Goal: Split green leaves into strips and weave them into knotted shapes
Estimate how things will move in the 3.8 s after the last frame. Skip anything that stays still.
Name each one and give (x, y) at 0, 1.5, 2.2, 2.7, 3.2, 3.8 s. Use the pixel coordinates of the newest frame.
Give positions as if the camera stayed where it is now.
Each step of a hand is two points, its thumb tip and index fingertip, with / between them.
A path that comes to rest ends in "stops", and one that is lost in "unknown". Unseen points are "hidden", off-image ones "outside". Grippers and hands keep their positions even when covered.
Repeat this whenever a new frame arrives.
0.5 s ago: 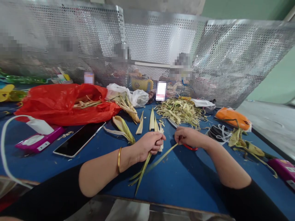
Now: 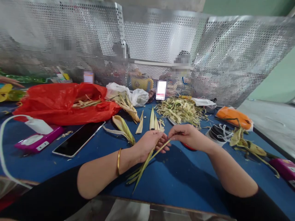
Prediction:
bunch of green leaf strips: (144, 165) (147, 159) (188, 108) (159, 124) (156, 111) (172, 127)
left hand: (163, 133)/(167, 139) (173, 136)/(167, 145) (156, 115)/(155, 124) (162, 120)/(165, 125) (159, 112)/(158, 122) (169, 130)/(167, 136)
right hand: (171, 138)/(170, 139) (168, 130)/(171, 133) (213, 104)/(211, 111) (167, 141)/(165, 144) (171, 131)/(170, 130) (169, 128)/(172, 131)

